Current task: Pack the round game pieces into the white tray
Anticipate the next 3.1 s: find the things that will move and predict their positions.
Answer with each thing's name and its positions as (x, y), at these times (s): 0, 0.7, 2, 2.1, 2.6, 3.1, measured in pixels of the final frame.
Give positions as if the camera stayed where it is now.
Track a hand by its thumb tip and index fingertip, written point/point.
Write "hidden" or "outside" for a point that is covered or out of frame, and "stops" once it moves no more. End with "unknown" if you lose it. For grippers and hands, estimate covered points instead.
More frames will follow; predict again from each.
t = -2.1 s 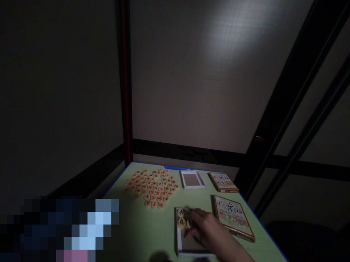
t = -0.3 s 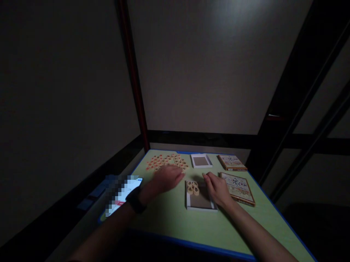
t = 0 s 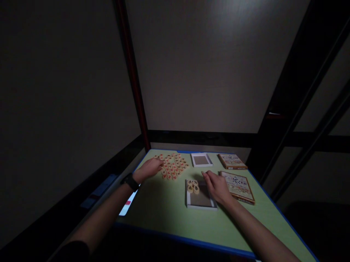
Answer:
round wooden game piece: hidden (176, 159) (197, 172) (198, 172) hidden hidden
left hand: (161, 167)/(162, 169) (174, 162)/(175, 164) unknown
right hand: (204, 174)/(205, 182) (204, 174)/(205, 182) (200, 177)/(196, 170) stops

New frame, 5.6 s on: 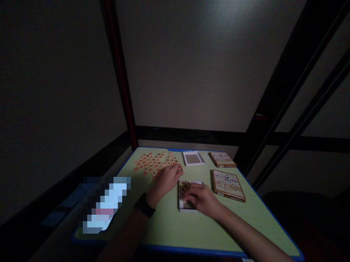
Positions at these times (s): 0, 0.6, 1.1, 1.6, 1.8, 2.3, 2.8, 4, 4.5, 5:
round wooden game piece: (180, 170) (189, 187) (186, 190) (184, 193) (185, 193) (193, 190) (189, 190) (194, 170) (176, 163) (179, 162)
left hand: (181, 173)/(182, 171) (182, 185)/(188, 179) (178, 182)/(184, 183) (177, 182)/(184, 183) (177, 182)/(183, 183) (173, 174)/(178, 175) (171, 173)/(173, 175) (172, 175)/(176, 175) (171, 171)/(171, 171) (169, 170)/(171, 170)
right hand: (184, 196)/(183, 200) (186, 185)/(193, 185) (186, 195)/(188, 199) (189, 201)/(187, 201) (189, 202)/(187, 202) (197, 194)/(193, 189) (195, 195)/(191, 191) (194, 170)/(190, 168) (179, 165)/(176, 166) (182, 166)/(176, 163)

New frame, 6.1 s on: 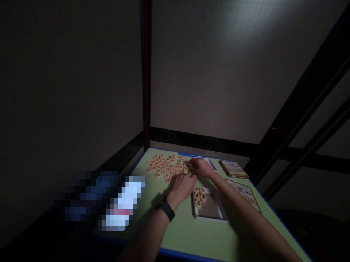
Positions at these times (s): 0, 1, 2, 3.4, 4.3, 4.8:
left hand: (194, 180)/(193, 183) (185, 176)/(185, 180) (188, 176)/(189, 176) (151, 158)/(156, 156) (157, 159)/(159, 159) (157, 160)/(160, 158)
right hand: (195, 167)/(188, 165) (198, 170)/(192, 170) (193, 174)/(186, 172) (208, 172)/(205, 174) stops

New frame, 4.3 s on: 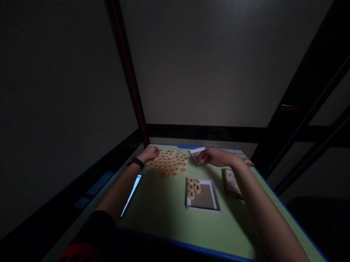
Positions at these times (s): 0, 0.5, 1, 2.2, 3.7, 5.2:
round wooden game piece: hidden hidden hidden hidden (180, 152) (191, 165)
left hand: (156, 154)/(159, 154) (156, 155)/(160, 153) (155, 156)/(160, 154) (174, 153)/(175, 152) (179, 154)/(181, 153) (195, 166)/(194, 162)
right hand: (204, 162)/(201, 166) (205, 163)/(200, 166) (204, 163)/(200, 166) (204, 163)/(199, 166) (199, 164)/(196, 164) (199, 174)/(198, 167)

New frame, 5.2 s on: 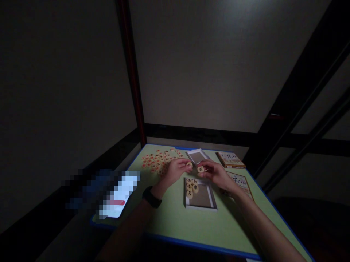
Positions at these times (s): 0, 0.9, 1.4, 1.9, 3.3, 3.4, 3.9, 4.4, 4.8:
round wooden game piece: (201, 170) (201, 198) (195, 197) (196, 194) hidden hidden hidden (196, 195) (196, 195)
round wooden game piece: (189, 165) hidden hidden (193, 170) (196, 194) (197, 194) (197, 193) hidden hidden
right hand: (198, 174)/(197, 168) (206, 200)/(199, 200) (201, 201)/(196, 198) (198, 194)/(197, 190) (202, 198)/(196, 196) (202, 198)/(197, 196) (201, 197)/(197, 197) (195, 171)/(190, 172) (181, 158)/(179, 159)

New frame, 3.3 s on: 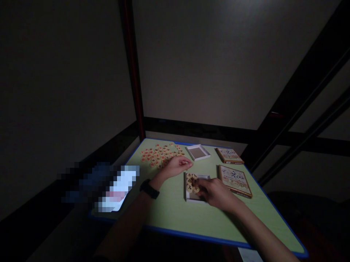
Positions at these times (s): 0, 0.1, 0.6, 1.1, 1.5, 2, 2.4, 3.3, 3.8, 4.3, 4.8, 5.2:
round wooden game piece: hidden hidden hidden hidden hidden hidden hidden (194, 160) (195, 161) (196, 163) (197, 164) (195, 169)
left hand: (193, 166)/(192, 165) (192, 165)/(191, 165) (166, 153)/(168, 150) (169, 159)/(171, 160) (168, 159)/(170, 159) (168, 157)/(169, 158) (168, 156)/(169, 157) (191, 160)/(191, 161) (191, 168)/(191, 162) (191, 168)/(191, 162) (192, 163)/(192, 159) (194, 168)/(192, 163)
right hand: (202, 192)/(196, 190) (202, 192)/(196, 190) (201, 191)/(197, 191) (195, 166)/(190, 167) (181, 153)/(179, 154) (180, 154)/(178, 153) (176, 157)/(175, 157) (195, 163)/(193, 154) (193, 172)/(189, 162) (193, 172)/(189, 163) (197, 167)/(193, 161) (194, 169)/(190, 162)

